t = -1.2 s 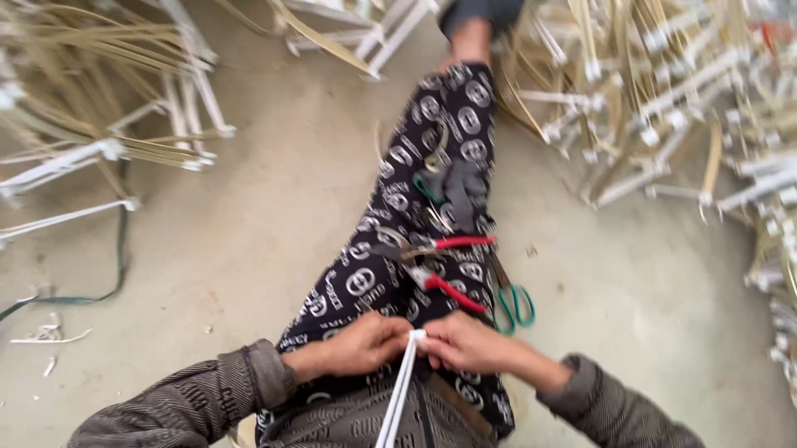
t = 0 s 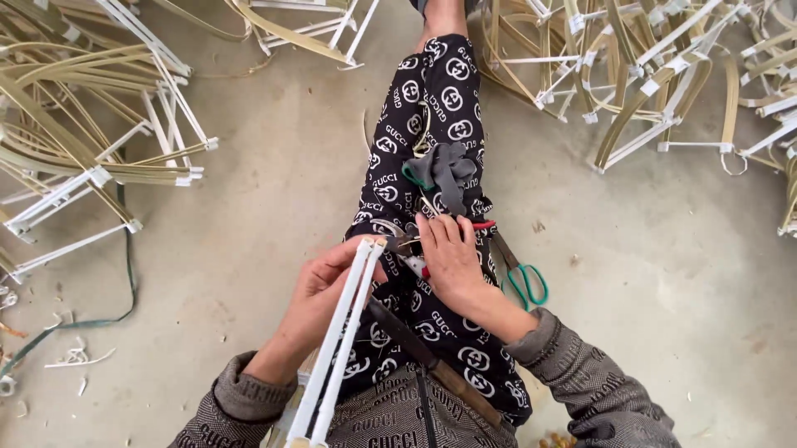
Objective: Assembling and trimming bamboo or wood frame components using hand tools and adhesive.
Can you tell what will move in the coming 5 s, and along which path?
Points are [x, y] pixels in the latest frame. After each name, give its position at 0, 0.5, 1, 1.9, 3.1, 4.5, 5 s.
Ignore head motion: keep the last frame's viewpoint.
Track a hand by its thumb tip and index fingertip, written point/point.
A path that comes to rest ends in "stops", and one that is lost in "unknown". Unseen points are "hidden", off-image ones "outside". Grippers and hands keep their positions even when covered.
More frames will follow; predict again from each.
U-shaped bamboo frame with white crossbars: [330, 348] [373, 352] [382, 353] [382, 344] [366, 230] [357, 181] [402, 150]
red-handled pruning shears: [426, 249] [443, 266] [437, 269] [412, 256] [426, 252] stops
left hand: [367, 264]/[383, 242] [382, 268]/[396, 249] [388, 270]/[403, 250] [382, 262]/[398, 245] [280, 173]/[265, 111] [342, 180]/[334, 134] unknown
right hand: [429, 274]/[421, 217] [433, 289]/[432, 254] [446, 292]/[446, 237] [429, 271]/[428, 244] [444, 330]/[457, 286] [405, 265]/[409, 274] [467, 240]/[443, 208]

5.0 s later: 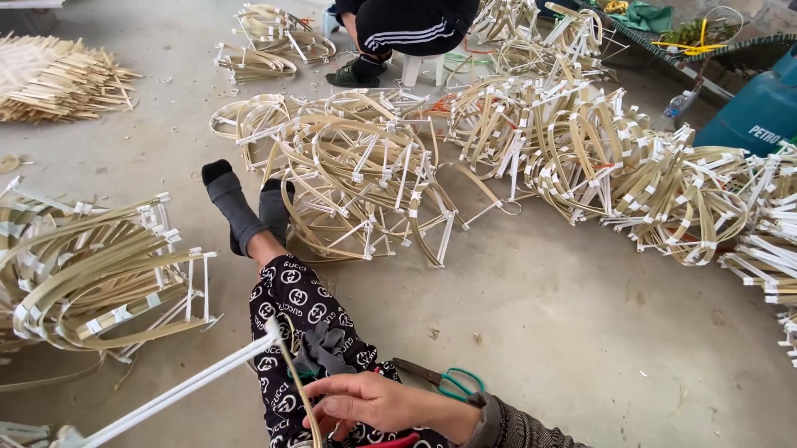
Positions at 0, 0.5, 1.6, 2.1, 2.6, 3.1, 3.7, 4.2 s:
U-shaped bamboo frame with white crossbars: [237, 386] [310, 344] [312, 383] [341, 199] hidden hidden hidden hidden
red-handled pruning shears: [386, 439] [386, 439] [386, 439] [386, 439] [386, 439] [386, 439] outside [358, 368]
right hand: [327, 415]/[302, 403] [356, 332]/[346, 318] [364, 372]/[353, 366] [381, 286]/[370, 284] [328, 382]/[314, 374] [315, 423]/[300, 417] outside/[306, 433] [339, 411]/[320, 381]

